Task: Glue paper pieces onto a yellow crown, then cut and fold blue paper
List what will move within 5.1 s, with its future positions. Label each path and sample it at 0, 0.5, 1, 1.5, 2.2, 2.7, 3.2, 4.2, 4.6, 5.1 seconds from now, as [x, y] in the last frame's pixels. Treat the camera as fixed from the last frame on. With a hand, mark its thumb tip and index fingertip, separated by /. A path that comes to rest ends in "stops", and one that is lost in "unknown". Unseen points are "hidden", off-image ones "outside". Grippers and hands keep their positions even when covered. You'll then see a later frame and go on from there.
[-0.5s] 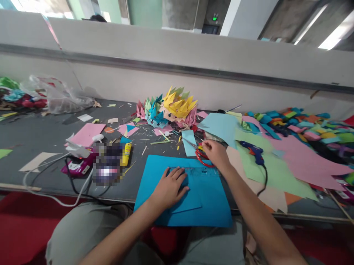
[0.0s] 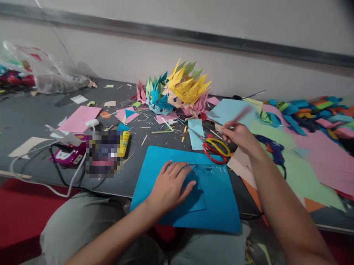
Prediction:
clear plastic ruler: [205, 169] [198, 166] [196, 167] [191, 164] stops
pink pen: [237, 120] [281, 173] [224, 175] [210, 174] [211, 174] stops
small folded blue paper: [188, 190] [187, 184] [185, 190] [181, 186] stops
small translucent pen cap: hidden [193, 190] [160, 139] stops
left hand: [195, 182]/[193, 169] [193, 188]/[182, 199] [197, 188]/[197, 175] [190, 192]/[190, 174] stops
right hand: [219, 130]/[220, 133] [251, 168]/[228, 191] [209, 167]/[205, 171] [199, 171]/[196, 173] [201, 172]/[199, 172] [201, 174]/[200, 174] [201, 172]/[200, 173] [201, 173]/[198, 172] [202, 172]/[195, 170] [201, 173]/[195, 170]

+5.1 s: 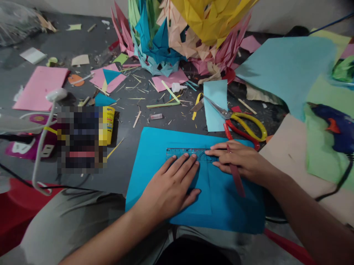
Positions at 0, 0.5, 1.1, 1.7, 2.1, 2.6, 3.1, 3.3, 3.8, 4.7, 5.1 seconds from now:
pink pen: [235, 172] [287, 147] [203, 127] [203, 130] [203, 131] [202, 129] [236, 164] [234, 164] [229, 163] [228, 163] [225, 165]
left hand: [201, 190]/[200, 164] [203, 185]/[201, 161] [201, 183]/[201, 162] [201, 182]/[200, 161] unknown
right hand: [217, 166]/[208, 162] [236, 135]/[217, 139] [180, 131]/[180, 133] [181, 133]/[180, 135] [180, 134]/[179, 137] [184, 134]/[177, 135] [219, 167]/[211, 158] [219, 168]/[209, 163] [220, 167]/[210, 163] [219, 167]/[210, 163] [218, 168]/[209, 167]

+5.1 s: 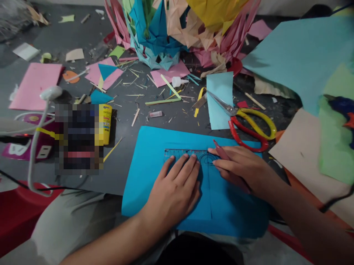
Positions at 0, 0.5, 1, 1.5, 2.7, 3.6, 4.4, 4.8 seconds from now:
clear plastic ruler: [206, 157] [206, 157] [207, 157] [206, 157] [201, 163] [206, 159] stops
pink pen: [230, 166] [230, 165] [231, 164] [230, 164] [186, 137] [214, 136] [222, 134] [223, 134]
right hand: [222, 169]/[212, 167] [220, 169]/[212, 167] [220, 169]/[212, 165] [220, 169]/[210, 164] [173, 144]/[167, 148] [199, 141]/[195, 148] [209, 136]/[205, 148] [209, 136]/[205, 148]

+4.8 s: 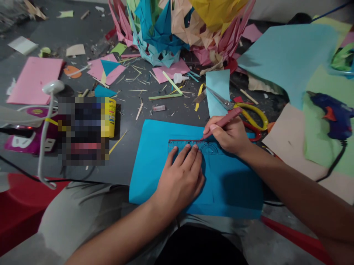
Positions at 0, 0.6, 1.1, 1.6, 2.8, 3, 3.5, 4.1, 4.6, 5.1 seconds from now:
clear plastic ruler: [207, 148] [207, 148] [208, 131] [210, 150] [205, 153] [204, 153] [204, 152] [205, 152] [206, 153] [208, 159]
pink pen: [222, 123] [237, 149] [256, 133] [251, 155] [240, 151] [239, 151] [239, 152] [238, 153] [253, 152] [193, 139]
small folded blue paper: [191, 171] [191, 173] [190, 174] [199, 167] [196, 169] [195, 169] [195, 169] [196, 168] [197, 169] [196, 171]
right hand: [210, 126]/[206, 137] [225, 159]/[221, 146] [234, 146]/[237, 133] [235, 163]/[237, 154] [229, 161]/[227, 162] [229, 160]/[226, 164] [228, 160]/[226, 163] [226, 161]/[224, 160] [236, 153]/[229, 145] [176, 143]/[173, 149]

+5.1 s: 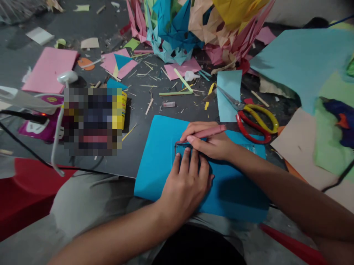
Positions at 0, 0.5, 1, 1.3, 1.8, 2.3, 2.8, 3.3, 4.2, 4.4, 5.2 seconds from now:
clear plastic ruler: [216, 157] [213, 158] [215, 151] [216, 150] [216, 150] [212, 151] [232, 137] [225, 145] [228, 150] stops
pink pen: [203, 135] [200, 137] [229, 130] [234, 130] [246, 138] [251, 154] [281, 150] [269, 157] [263, 157] stops
small folded blue paper: [204, 168] [203, 169] [204, 167] [204, 166] [204, 166] [210, 166] [204, 165] [204, 152] [206, 148] stops
left hand: [210, 172]/[202, 154] [212, 172]/[203, 156] [213, 174]/[204, 156] [213, 173]/[205, 156] [211, 171]/[203, 156] [189, 163]/[178, 122] [188, 170]/[176, 131] [220, 186]/[216, 168] [217, 170]/[215, 154] stops
right hand: [186, 138]/[182, 144] [185, 141]/[181, 147] [212, 133]/[210, 143] [216, 132]/[215, 143] [228, 138]/[218, 128] [234, 159]/[231, 148] [255, 155]/[261, 142] [248, 158]/[249, 149] [247, 162]/[246, 155] stops

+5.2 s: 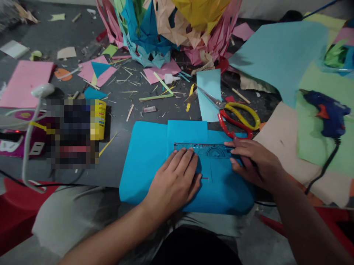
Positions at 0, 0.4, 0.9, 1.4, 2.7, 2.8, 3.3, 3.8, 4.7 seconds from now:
clear plastic ruler: [209, 151] [210, 151] [210, 151] [209, 151] [211, 152] [211, 152] [211, 152] [213, 160] [214, 179]
pink pen: [244, 158] [245, 159] [244, 159] [241, 146] [224, 125] [224, 125] [245, 145] [247, 154] [264, 183]
small folded blue paper: [188, 152] [188, 152] [188, 152] [188, 152] [188, 152] [188, 152] [188, 152] [191, 157] [196, 187]
left hand: [201, 175]/[199, 157] [200, 175]/[198, 157] [201, 175]/[199, 157] [201, 174]/[199, 157] [200, 173]/[199, 156] [200, 173]/[199, 156] [200, 173]/[199, 157] [175, 130]/[181, 121] [210, 216]/[213, 208]
right hand: [232, 160]/[227, 155] [231, 161]/[228, 155] [231, 159]/[227, 155] [215, 145]/[202, 138] [211, 134]/[211, 139] [211, 134]/[211, 139] [232, 143]/[221, 136] [234, 168]/[234, 156] [241, 186]/[247, 184]

